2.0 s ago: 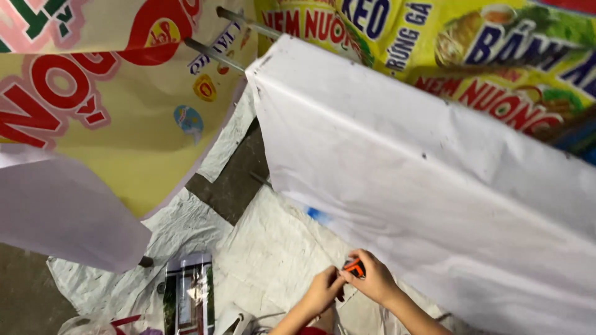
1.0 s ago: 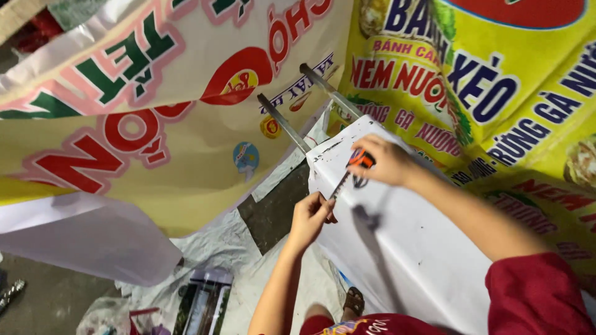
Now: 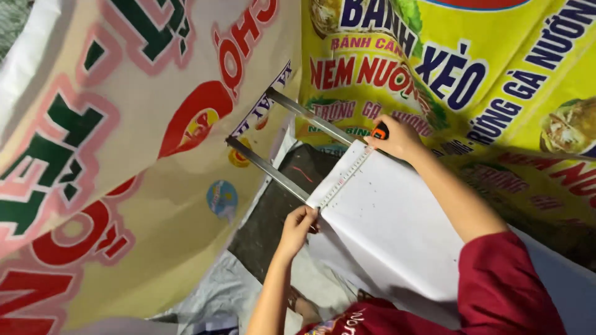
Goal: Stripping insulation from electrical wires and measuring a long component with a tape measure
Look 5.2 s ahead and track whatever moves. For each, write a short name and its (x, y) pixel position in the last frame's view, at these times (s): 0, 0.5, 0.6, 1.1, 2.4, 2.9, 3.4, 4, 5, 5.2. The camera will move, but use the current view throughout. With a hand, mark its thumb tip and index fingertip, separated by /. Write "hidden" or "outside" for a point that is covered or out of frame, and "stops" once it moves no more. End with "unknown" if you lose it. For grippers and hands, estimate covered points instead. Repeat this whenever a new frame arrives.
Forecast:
left hand: (319, 215)/(321, 224) (320, 215)/(325, 232) (322, 214)/(327, 230) (323, 213)/(329, 226) (318, 208)/(324, 227) (318, 207)/(323, 226) (320, 207)/(324, 227) (327, 212)/(332, 229) stops
right hand: (367, 146)/(375, 127) (365, 144)/(375, 129) (367, 145)/(377, 129) (367, 147)/(379, 127) (370, 142)/(374, 129) (367, 143)/(374, 123) (367, 142)/(372, 120) (374, 147)/(389, 110) (371, 145)/(392, 126) (372, 147)/(391, 126)

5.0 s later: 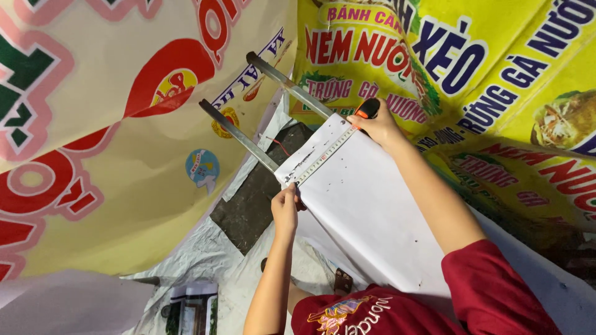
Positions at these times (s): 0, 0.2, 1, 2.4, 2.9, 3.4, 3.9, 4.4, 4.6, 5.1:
orange and black tape measure: (367, 110) (366, 110) (372, 114) (395, 132) (397, 132) (414, 141) (434, 155) (450, 166) (455, 172) (469, 182)
left hand: (295, 185)/(300, 201) (296, 185)/(301, 202) (298, 190)/(304, 210) (317, 211)/(319, 228) (319, 216)/(321, 229) (338, 232)/(343, 246) (361, 252)/(368, 268) (375, 262)/(381, 277) (375, 262)/(381, 278) (384, 272)/(389, 289)
right hand: (348, 118)/(373, 101) (349, 121)/(372, 101) (356, 120)/(376, 107) (378, 139)/(397, 121) (377, 141)/(398, 123) (393, 150)/(410, 132) (412, 164)/(428, 144) (427, 171)/(443, 152) (433, 174)/(450, 155) (445, 185)/(462, 166)

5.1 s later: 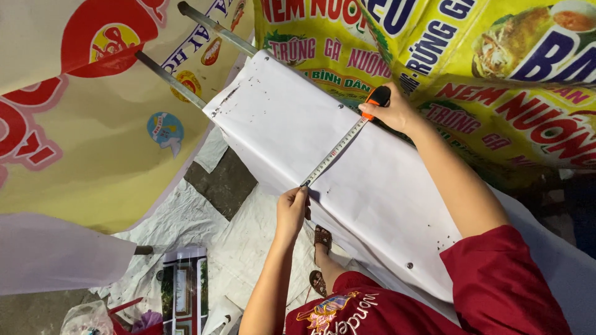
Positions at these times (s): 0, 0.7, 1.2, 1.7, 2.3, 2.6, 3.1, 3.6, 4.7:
orange and black tape measure: (377, 99) (415, 120) (418, 122) (419, 126) (430, 132) (441, 139) (487, 163) (498, 173) (535, 192)
left hand: (307, 190)/(312, 204) (339, 214)/(343, 229) (339, 213)/(343, 228) (343, 210)/(346, 236) (352, 217)/(357, 242) (371, 232)/(375, 259) (399, 251)/(404, 276) (413, 262)/(413, 293) (455, 294)/(460, 326)
right hand: (360, 107)/(381, 90) (395, 126)/(415, 109) (399, 126)/(420, 109) (399, 133)/(420, 115) (409, 139)/(427, 120) (418, 144)/(436, 124) (458, 166)/(477, 144) (468, 169)/(481, 149) (500, 189)/(511, 165)

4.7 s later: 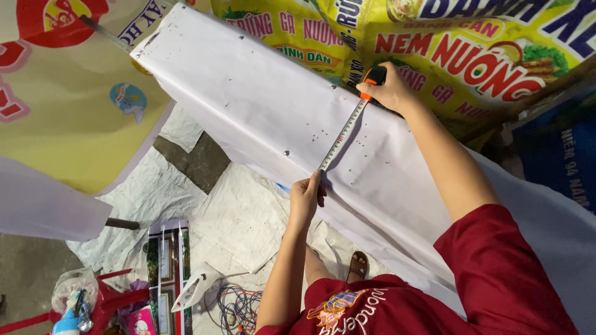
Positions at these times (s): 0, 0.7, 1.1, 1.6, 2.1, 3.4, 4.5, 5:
orange and black tape measure: (373, 78) (395, 93) (404, 96) (412, 99) (451, 119) (527, 159) (527, 164) (519, 160)
left hand: (317, 171)/(324, 197) (335, 186)/(341, 211) (347, 193)/(350, 221) (357, 199)/(359, 228) (385, 218)/(386, 247) (442, 260)/(446, 290) (443, 263)/(444, 292) (429, 254)/(433, 278)
right hand: (359, 86)/(375, 70) (378, 98)/(392, 83) (386, 102)/(400, 85) (393, 109)/(409, 90) (431, 125)/(442, 112) (500, 164)/(509, 148) (497, 162)/(516, 148) (490, 162)/(503, 139)

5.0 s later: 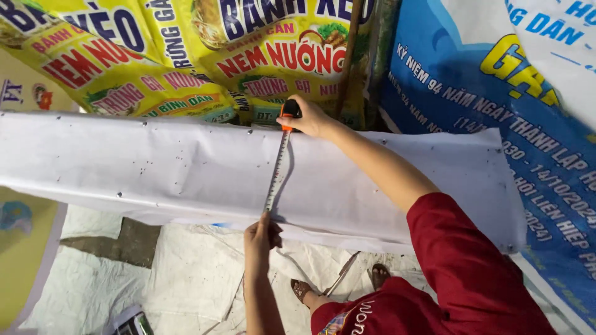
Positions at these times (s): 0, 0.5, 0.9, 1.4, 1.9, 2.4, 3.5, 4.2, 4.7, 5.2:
orange and black tape measure: (290, 112) (290, 109) (298, 110) (312, 111) (315, 110) (318, 110) (320, 111) (320, 109) (320, 107) (338, 91)
left hand: (265, 213)/(279, 230) (268, 210)/(275, 230) (288, 212)/(286, 233) (297, 212)/(297, 234) (310, 214)/(314, 237) (320, 226)/(324, 250) (316, 187)/(316, 207) (325, 133)/(311, 130) (318, 129)/(313, 128) (331, 124)/(311, 122)
right hand: (277, 122)/(286, 102) (278, 120)/(286, 101) (286, 117)/(294, 104) (300, 118)/(306, 104) (303, 118)/(308, 104) (310, 117)/(315, 103) (310, 116)/(317, 102) (310, 115)/(317, 97) (310, 110)/(316, 89) (329, 94)/(331, 75)

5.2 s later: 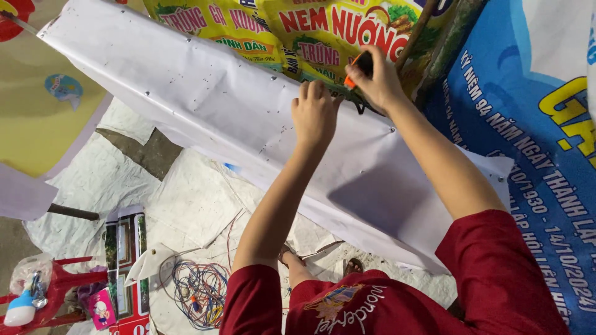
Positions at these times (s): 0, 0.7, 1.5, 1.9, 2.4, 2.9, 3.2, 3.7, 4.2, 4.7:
orange and black tape measure: (359, 68) (369, 109) (379, 132) (374, 135) (345, 89) (349, 83) (349, 84) (352, 83) (358, 87) (362, 88)
left hand: (342, 99)/(323, 89) (357, 127)/(345, 97) (376, 153)/(368, 118) (373, 154)/(368, 163) (300, 185)/(302, 196) (313, 179)/(315, 187) (316, 178)/(315, 192) (315, 176)/(317, 191) (314, 174)/(319, 192) (326, 188)/(332, 202)
right hand: (349, 67)/(360, 51) (359, 89)/(355, 87) (363, 130)/(367, 113) (364, 147)/(373, 114) (335, 93)/(343, 70) (338, 86)/(350, 63) (341, 89)/(351, 66) (346, 83)/(354, 64) (350, 87)/(358, 69) (350, 92)/(358, 71)

